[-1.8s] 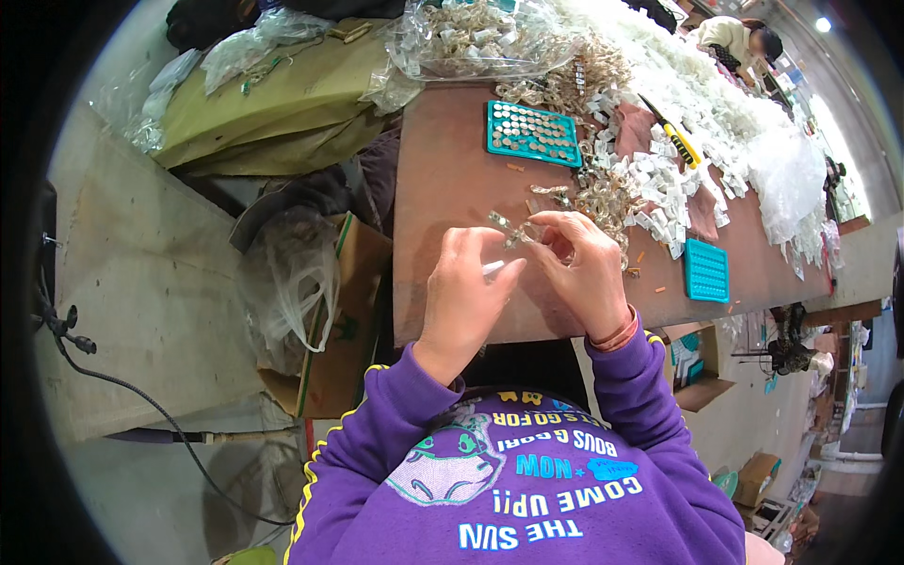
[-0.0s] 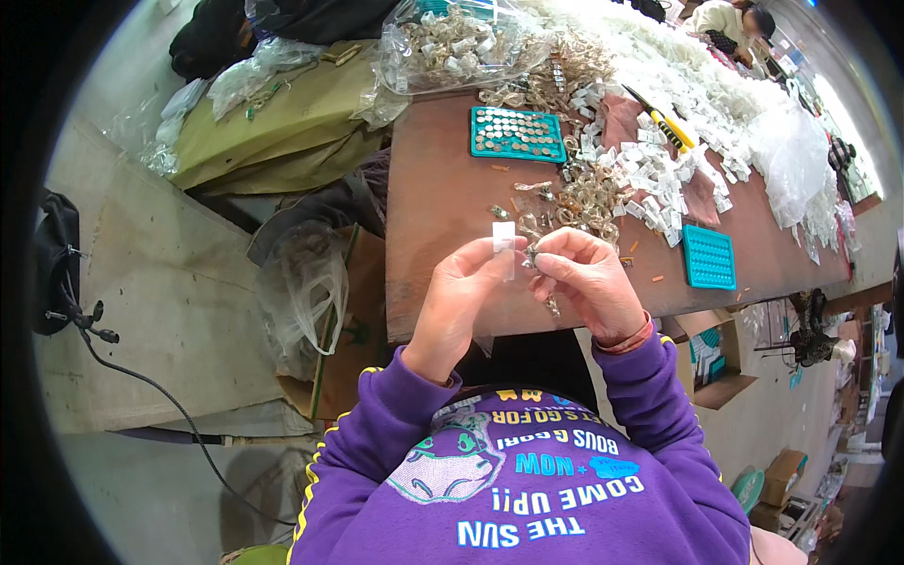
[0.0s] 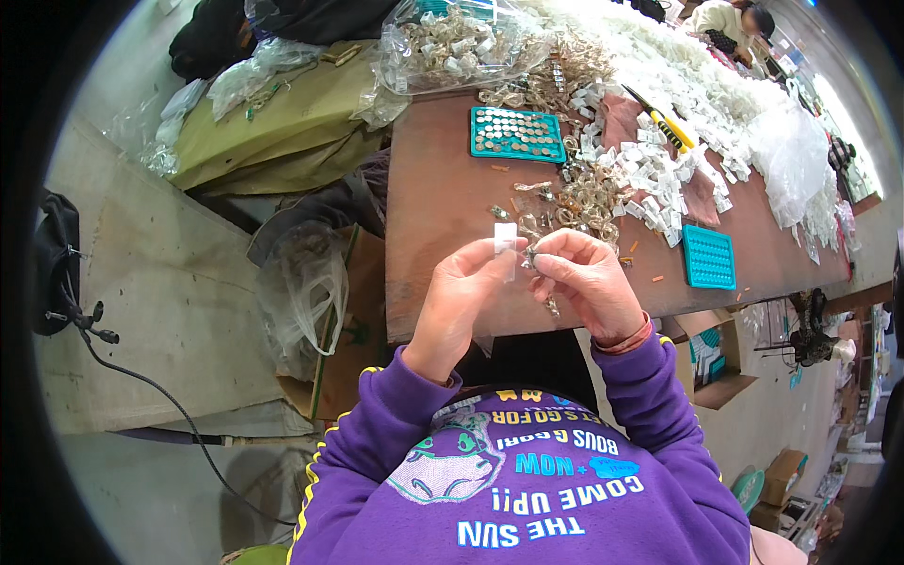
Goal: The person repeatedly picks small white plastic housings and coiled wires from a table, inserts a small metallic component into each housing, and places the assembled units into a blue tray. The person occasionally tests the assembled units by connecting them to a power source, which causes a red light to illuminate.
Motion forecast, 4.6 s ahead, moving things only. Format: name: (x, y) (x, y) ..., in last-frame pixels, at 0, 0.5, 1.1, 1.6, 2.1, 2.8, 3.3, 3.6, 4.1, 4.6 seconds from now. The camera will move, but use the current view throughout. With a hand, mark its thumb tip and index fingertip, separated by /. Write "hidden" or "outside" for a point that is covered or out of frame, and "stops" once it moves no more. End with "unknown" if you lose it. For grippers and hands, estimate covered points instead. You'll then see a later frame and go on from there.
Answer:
white hinged plastic housing: (506, 247) (515, 245) (537, 277) (514, 246) (512, 248) (516, 251) (516, 243) (492, 195) (499, 203) (503, 204)
coiled wire with small circuit board: (549, 299) (546, 302) (547, 346) (541, 314) (545, 324) (537, 322) (526, 307) (520, 246) (513, 266) (509, 267)
left hand: (507, 255)/(520, 244) (513, 263)/(517, 240) (532, 305)/(522, 285) (516, 266)/(504, 260) (518, 265)/(501, 260) (509, 260)/(505, 258) (501, 250)/(506, 254) (485, 202)/(486, 202) (488, 207)/(492, 207) (493, 209)/(496, 209)
right hand: (546, 257)/(533, 255) (531, 267)/(525, 263) (540, 302)/(526, 291) (536, 283)/(529, 286) (534, 303)/(534, 301) (534, 290)/(537, 294) (519, 281)/(524, 286) (565, 168)/(563, 157) (559, 143)/(560, 138) (565, 126)/(560, 122)

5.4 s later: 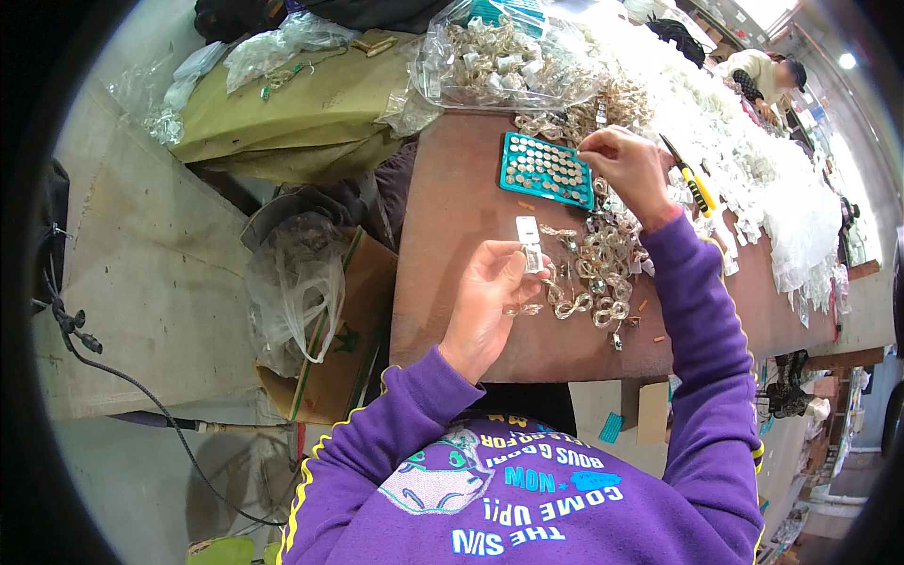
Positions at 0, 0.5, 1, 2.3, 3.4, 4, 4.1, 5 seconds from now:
white hinged plastic housing: (530, 244) (537, 251) (544, 256) (534, 249) (543, 253) (546, 256) (546, 257) (557, 273)
coiled wire with small circuit board: (524, 308) (525, 313) (525, 317) (523, 314) (522, 317) (525, 319) (525, 319) (530, 334)
silver button cell battery: (578, 153) (538, 257) (542, 264) (534, 259) (541, 270) hidden hidden hidden
silver button cell battery: hidden hidden hidden hidden (544, 264) (547, 265) (546, 265) (557, 280)
left hand: (519, 253)/(522, 249) (528, 262)/(528, 255) (532, 262)/(534, 259) (521, 254)/(523, 251) (530, 262)/(531, 256) (532, 264)/(533, 259) (532, 265)/(534, 259) (538, 275)/(547, 267)
right hand: (582, 160)/(582, 154) (549, 265)/(551, 258) (557, 267)/(553, 256) (582, 161)/(583, 157) (548, 272)/(556, 264) (558, 271)/(558, 260) (558, 272)/(559, 261) (570, 264)/(565, 243)

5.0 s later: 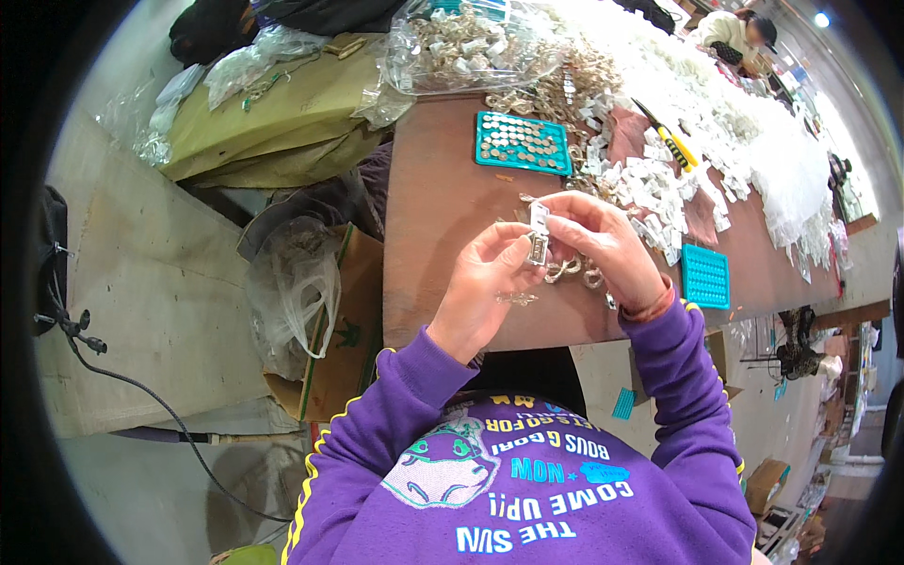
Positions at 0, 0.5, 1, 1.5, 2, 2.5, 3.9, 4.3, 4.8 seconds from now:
white hinged plastic housing: (538, 234) (552, 243) (531, 259) (537, 268) (540, 263) (524, 253) (516, 252) (525, 259) (524, 259)
coiled wire with small circuit board: (518, 298) (521, 308) (524, 319) (529, 318) (532, 313) (525, 296) (522, 292) (520, 301) (510, 305)
left hand: (519, 238)/(528, 231) (540, 259)/(537, 246) (505, 253)/(533, 243) (520, 259)/(542, 256) (530, 266)/(538, 258) (509, 256)/(514, 243) (500, 255)/(504, 238) (505, 254)/(518, 243) (504, 250)/(520, 242)
right hand: (549, 224)/(543, 205) (552, 251)/(561, 240) (539, 283)/(535, 253) (540, 278)/(539, 257) (541, 282)/(541, 259) (552, 259)/(551, 234) (570, 225)/(564, 212) (545, 244)/(543, 242) (546, 240)/(542, 246)

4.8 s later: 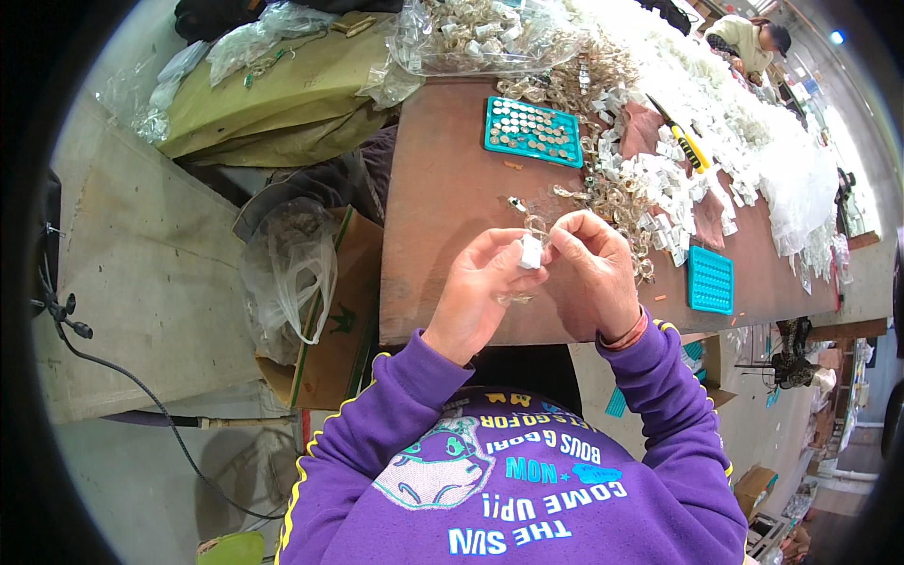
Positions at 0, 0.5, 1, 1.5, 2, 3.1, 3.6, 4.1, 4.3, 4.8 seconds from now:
white hinged plastic housing: hidden hidden hidden hidden hidden hidden (621, 130) (507, 213) (497, 237) (504, 258)
coiled wire with small circuit board: hidden hidden hidden hidden hidden hidden hidden (655, 198) (660, 194) (632, 173)
left hand: (511, 241)/(527, 233) (509, 244)/(528, 237) (518, 249)/(535, 241) (513, 246)/(530, 241) (515, 252)/(532, 247) (592, 146)/(577, 130) (609, 130)/(599, 126) (503, 201)/(497, 204) (498, 228)/(504, 221) (509, 255)/(514, 250)
right hand: (555, 233)/(550, 238) (549, 249)/(556, 243) (548, 259)/(554, 252) (546, 256)/(555, 248) (545, 261)/(550, 257) (646, 307)/(643, 304) (657, 284)/(658, 279) (671, 189)/(675, 186) (690, 170)/(692, 166) (682, 148)/(681, 150)

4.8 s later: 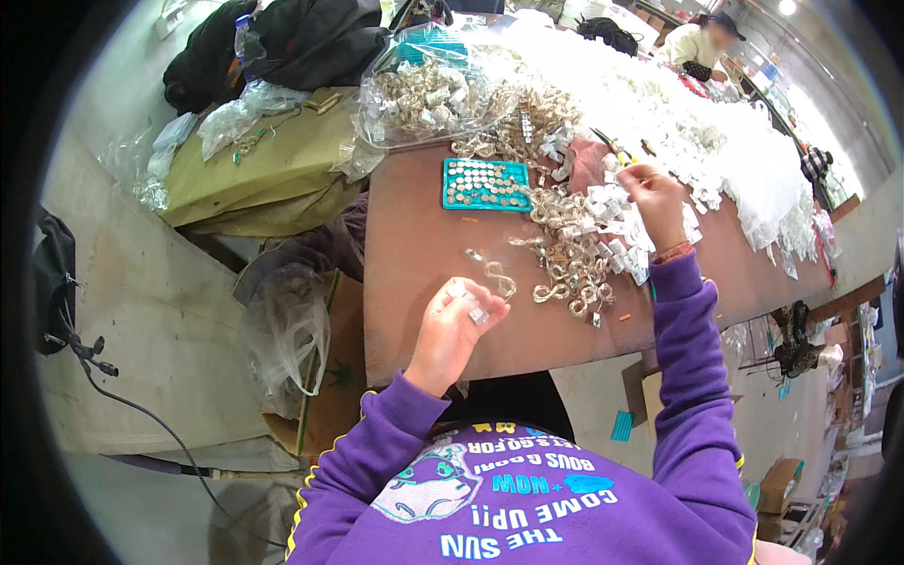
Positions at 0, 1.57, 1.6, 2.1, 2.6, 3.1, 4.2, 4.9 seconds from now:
white hinged plastic housing: (469, 302) (467, 328) (470, 330) (453, 304) (475, 295) (483, 298) (470, 296) (473, 290)
coiled wire with small circuit board: (582, 206) (517, 318) (515, 316) (527, 340) (533, 347) (530, 348) (513, 340) (504, 334)
left hand: (473, 299)/(476, 294) (494, 312)/(485, 278) (493, 313)/(484, 279) (464, 312)/(475, 282) (476, 308)/(476, 290) (485, 315)/(475, 302) (478, 311)/(464, 306) (466, 299)/(465, 299)
right hand: (624, 173)/(625, 175) (507, 318)/(502, 303) (505, 318)/(502, 303) (513, 311)/(505, 300) (516, 313)/(509, 305) (500, 317)/(496, 318) (495, 339)/(497, 328) (488, 329)/(489, 325)

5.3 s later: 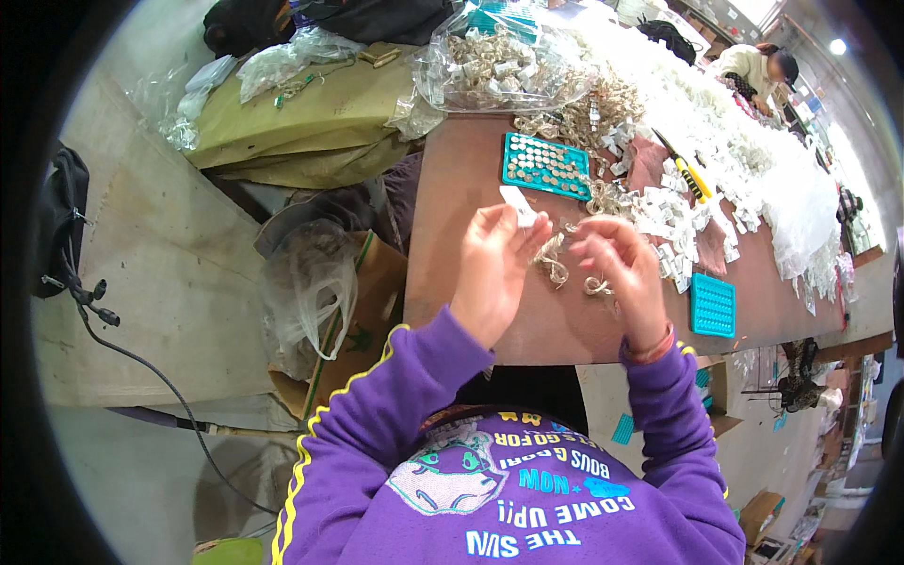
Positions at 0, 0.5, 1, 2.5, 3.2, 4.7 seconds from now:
white hinged plastic housing: (518, 206) (518, 198) (524, 203) (539, 196) (545, 197) (542, 204)
left hand: (507, 211)/(513, 209) (508, 196)/(510, 201) (514, 202)/(516, 206) (527, 200)/(528, 200) (532, 202)/(534, 201) (525, 202)/(531, 204)
right hand: (585, 241)/(585, 226) (577, 162)/(574, 155) (577, 158)/(582, 156) (558, 194)/(558, 185) (554, 215)/(550, 206) (549, 210)/(546, 201)

